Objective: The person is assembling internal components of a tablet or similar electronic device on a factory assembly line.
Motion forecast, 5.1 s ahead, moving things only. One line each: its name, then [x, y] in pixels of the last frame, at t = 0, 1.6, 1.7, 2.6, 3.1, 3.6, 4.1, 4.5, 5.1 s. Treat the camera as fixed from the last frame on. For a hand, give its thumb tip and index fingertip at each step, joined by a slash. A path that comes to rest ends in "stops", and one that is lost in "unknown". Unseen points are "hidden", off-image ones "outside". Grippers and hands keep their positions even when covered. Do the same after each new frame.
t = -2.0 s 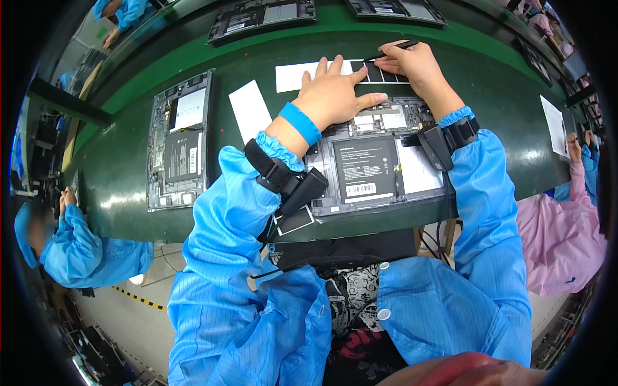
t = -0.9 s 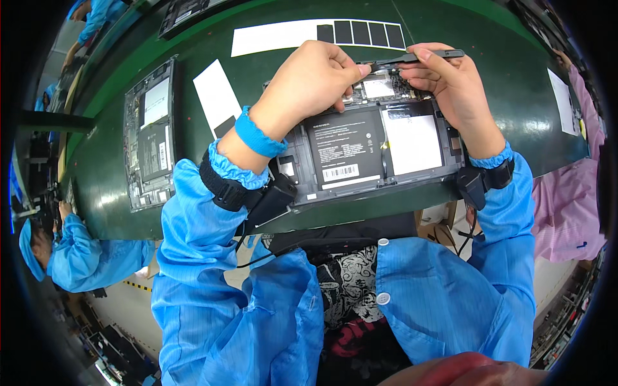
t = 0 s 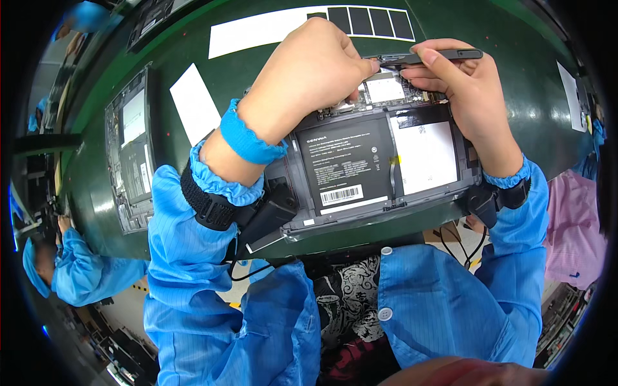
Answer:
black tweezers: [433, 57] [246, 93] [249, 93] [393, 46] [385, 62] [386, 63] [327, 65] [247, 101] [245, 95]
small black tape piece: hidden [233, 139] [233, 139] [331, 71] [324, 90] [320, 89] hidden hidden hidden
left hand: [380, 69]/[352, 81] [252, 172]/[218, 142] [255, 171]/[221, 142] [290, 182]/[258, 118] [343, 188]/[359, 144] [345, 183]/[344, 122] [250, 179]/[227, 143] [253, 180]/[213, 154] [254, 175]/[215, 148]
right hand: [425, 51]/[415, 47] [237, 107]/[246, 96] [235, 109]/[244, 99] [371, 44]/[361, 44] [369, 57]/[359, 56] [370, 59]/[360, 58] [306, 67]/[308, 63] [231, 114]/[245, 106] [227, 107]/[230, 100]

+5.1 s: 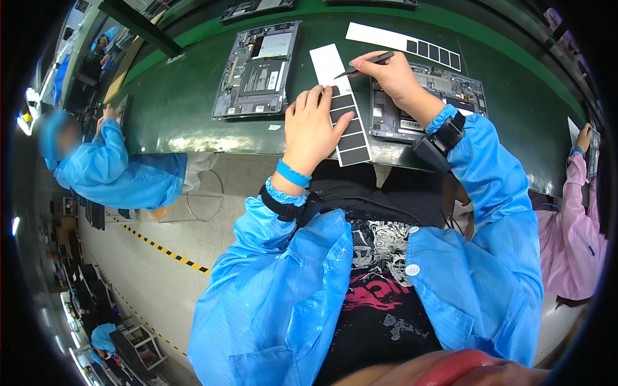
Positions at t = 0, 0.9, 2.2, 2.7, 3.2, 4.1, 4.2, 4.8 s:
black tweezers: [365, 65] [357, 73] [482, 91] [482, 89] [495, 81] [491, 26] [488, 30] [459, 68]
open tablet chassis with battery: [429, 108] [429, 108] [429, 108] [429, 108] [429, 108] [438, 7] [440, 12] [421, 1]
small black tape piece: hidden [333, 92] [456, 98] [456, 91] hidden hidden hidden hidden
left hand: [349, 116]/[329, 89] [341, 114]/[326, 89] [457, 140]/[463, 123] [455, 143]/[470, 119] [451, 131]/[469, 102] outside outside outside
right hand: [355, 65]/[352, 65] [346, 73]/[346, 71] [482, 86]/[474, 85] [481, 85]/[473, 85] [494, 75]/[487, 72] [485, 22]/[486, 16] [480, 20]/[483, 20] [456, 73]/[450, 55]

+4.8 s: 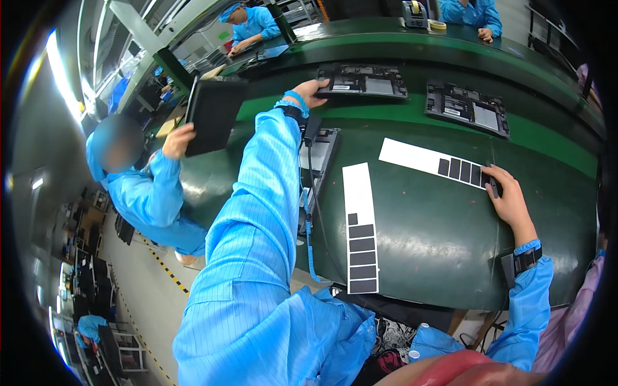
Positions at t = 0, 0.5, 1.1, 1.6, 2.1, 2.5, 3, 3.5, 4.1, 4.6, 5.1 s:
black tweezers: [492, 183] [505, 202] [520, 229] [476, 147] [476, 152] [476, 154] [478, 152] [510, 169] [497, 201] [497, 204] hidden
open tablet chassis with battery: [362, 81] [349, 87] [449, 237] stops
small black tape piece: hidden hidden hidden [456, 165] [456, 165] [456, 165] [457, 164] [484, 170] [466, 197] stops
left hand: [327, 79]/[326, 85] [257, 98]/[270, 95] [401, 218]/[370, 214] [451, 185]/[444, 161] [458, 191]/[447, 161] [459, 191]/[448, 163] [459, 191]/[448, 164] [460, 157]/[447, 156] [462, 194]/[450, 201] stops
right hand: [489, 188]/[486, 168] [520, 154]/[513, 139] [512, 226]/[522, 207] [465, 142]/[463, 151] [471, 147]/[470, 151] [471, 149]/[470, 152] [475, 149]/[472, 149] [507, 163]/[501, 161] [496, 194]/[490, 191] [489, 199]/[487, 195] unknown

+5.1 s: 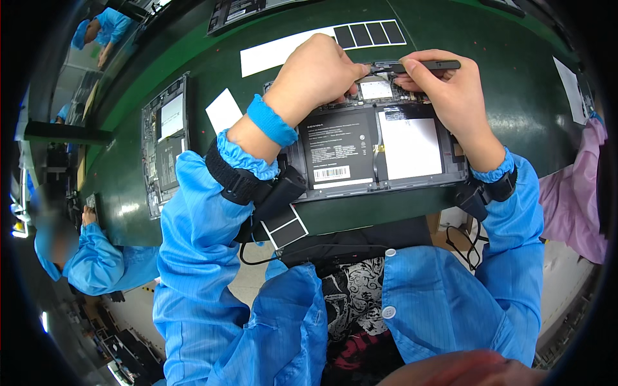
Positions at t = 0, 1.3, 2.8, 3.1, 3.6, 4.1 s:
black tweezers: hidden hidden [267, 123] [266, 123] [388, 60] [379, 76]
small black tape piece: hidden hidden [250, 156] [248, 155] [346, 81] [334, 100]

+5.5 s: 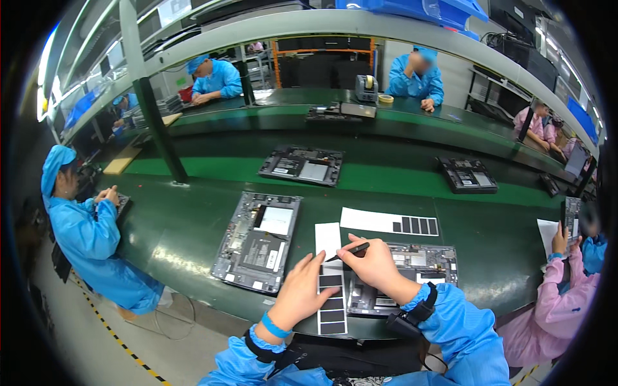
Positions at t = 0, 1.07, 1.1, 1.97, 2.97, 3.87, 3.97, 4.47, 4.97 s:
black tweezers: [348, 252] [463, 242] [466, 243] [459, 259] [471, 277] [471, 208] [471, 202] [468, 179] [471, 179]
open tablet chassis with battery: [404, 278] [404, 278] [404, 278] [404, 278] [404, 278] [366, 168] [351, 162] stops
open tablet chassis with battery: [467, 176] [467, 176] [467, 176] [467, 176] [467, 176] [467, 176] [467, 176] [432, 171] [433, 170]
small black tape piece: [322, 269] [431, 246] [435, 245] [432, 264] hidden hidden hidden hidden hidden
left hand: [335, 287]/[322, 253] [408, 292]/[408, 266] [415, 294]/[416, 268] [431, 308]/[444, 288] [381, 304]/[373, 274] [344, 313]/[341, 287] [344, 313]/[342, 287] [337, 321]/[338, 295] [333, 323]/[334, 295]
right hand: [342, 251]/[344, 252] [453, 237]/[449, 238] [456, 238]/[452, 239] [455, 255]/[453, 254] [476, 271]/[467, 268] [408, 164]/[411, 161] [405, 162]/[406, 161] [461, 177]/[468, 175] [467, 177]/[468, 171]

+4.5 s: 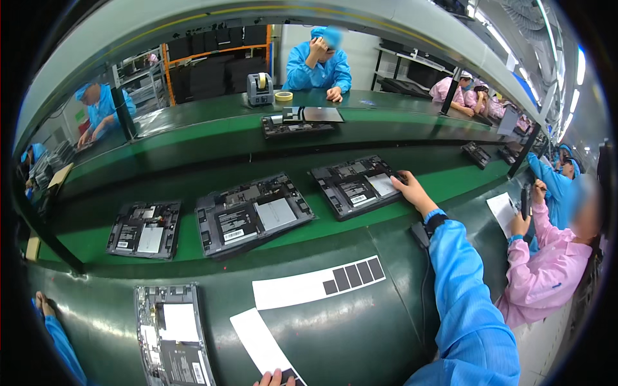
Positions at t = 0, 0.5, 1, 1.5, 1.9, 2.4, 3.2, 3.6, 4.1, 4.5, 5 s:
black tweezers: [400, 178] [406, 180] [424, 237] [438, 306] [380, 251] [364, 270] [362, 269] [370, 266] [360, 265] [356, 267] [371, 255]
open tablet chassis with battery: [357, 186] [359, 188] [402, 218] [366, 330] [375, 345] stops
left hand: outside/[291, 379] outside/[287, 379] outside/[289, 367] [290, 378]/[279, 359] [322, 323]/[313, 307] [353, 314]/[333, 286] [346, 312]/[328, 286] stops
right hand: [391, 179]/[398, 172] [400, 179]/[400, 170] [442, 219]/[442, 208] [425, 318]/[427, 300] [386, 260]/[374, 261] [356, 270]/[354, 267] [352, 269]/[350, 267] [359, 264]/[352, 261] [354, 265]/[351, 265] [351, 268]/[347, 266] [366, 254]/[357, 254]

